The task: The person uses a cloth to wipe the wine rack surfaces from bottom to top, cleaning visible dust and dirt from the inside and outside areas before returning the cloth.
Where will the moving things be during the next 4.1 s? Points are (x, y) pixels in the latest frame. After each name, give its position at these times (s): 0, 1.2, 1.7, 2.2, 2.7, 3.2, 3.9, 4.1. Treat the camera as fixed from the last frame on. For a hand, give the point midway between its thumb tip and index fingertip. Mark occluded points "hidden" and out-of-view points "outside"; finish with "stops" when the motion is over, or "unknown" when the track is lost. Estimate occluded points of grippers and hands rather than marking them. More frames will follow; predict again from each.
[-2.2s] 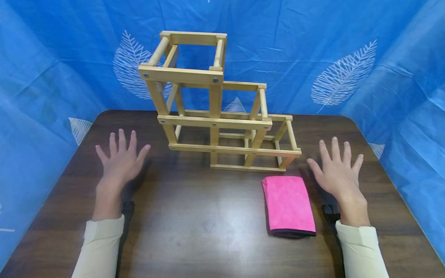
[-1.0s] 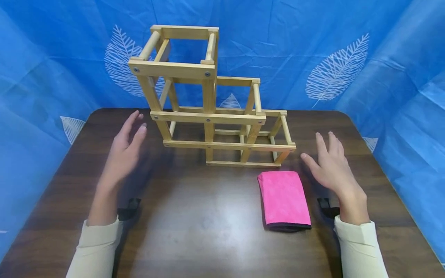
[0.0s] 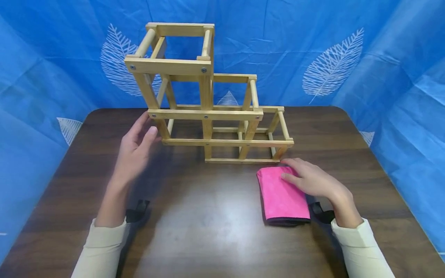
pink cleaning cloth: (283, 195) (297, 163) (290, 148) (277, 144) (276, 143) (274, 143) (257, 146) (255, 146)
left hand: (155, 119) (162, 126) (160, 125) (158, 114) stops
right hand: (282, 173) (313, 145) (303, 135) (284, 141) (279, 142) (272, 144) (254, 148) (252, 147)

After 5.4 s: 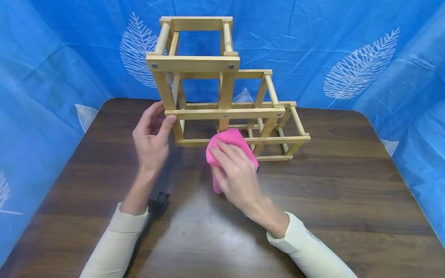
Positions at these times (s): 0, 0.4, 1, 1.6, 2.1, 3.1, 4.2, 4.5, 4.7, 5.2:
pink cleaning cloth: (227, 151) (206, 153) (189, 152) (186, 157) (187, 158) (239, 161) (281, 161) (297, 160) (300, 161) (278, 157)
right hand: (213, 155) (192, 157) (174, 160) (187, 155) (191, 151) (247, 151) (293, 147) (310, 145) (313, 144) (286, 145)

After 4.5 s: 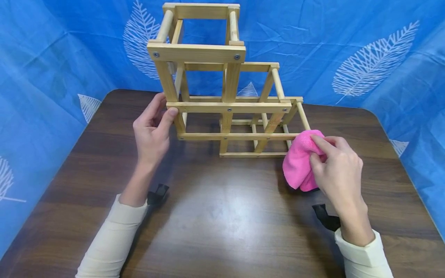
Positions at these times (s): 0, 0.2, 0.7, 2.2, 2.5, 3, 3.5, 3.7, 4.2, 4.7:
pink cleaning cloth: (302, 159) (305, 159) (283, 155) (235, 162) (234, 163) (237, 165) (258, 167) (264, 169) (270, 163) (271, 166)
right hand: (317, 143) (320, 143) (291, 142) (236, 153) (233, 153) (231, 157) (250, 157) (255, 160) (274, 149) (266, 153)

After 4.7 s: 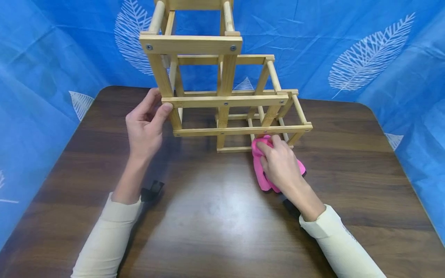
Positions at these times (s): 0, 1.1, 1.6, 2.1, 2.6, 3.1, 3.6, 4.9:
pink cleaning cloth: (268, 162) (312, 152) (307, 143) (305, 150) (300, 159) (302, 158) (298, 161) (305, 140)
right hand: (263, 150) (328, 135) (323, 134) (324, 139) (311, 143) (312, 141) (307, 143) (314, 127)

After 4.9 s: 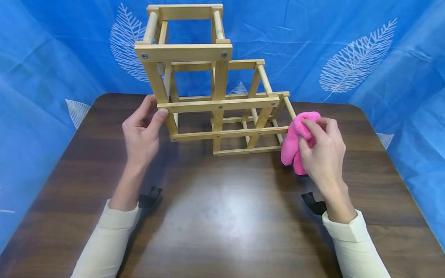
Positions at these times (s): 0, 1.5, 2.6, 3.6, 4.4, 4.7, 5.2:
pink cleaning cloth: (297, 141) (225, 148) (200, 122) (174, 118) (225, 126) (247, 127) (288, 122)
right hand: (305, 128) (226, 140) (205, 115) (164, 116) (239, 112) (263, 110) (314, 101)

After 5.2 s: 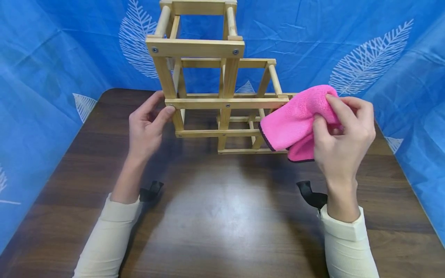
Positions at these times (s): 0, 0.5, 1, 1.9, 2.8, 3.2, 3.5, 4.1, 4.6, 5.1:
pink cleaning cloth: (299, 122) (285, 123) (280, 121) (277, 136) (290, 118) (282, 136) (279, 141) (281, 138) (289, 124) (271, 145)
right hand: (327, 101) (302, 106) (287, 112) (274, 132) (306, 94) (294, 115) (291, 121) (294, 116) (308, 104) (278, 132)

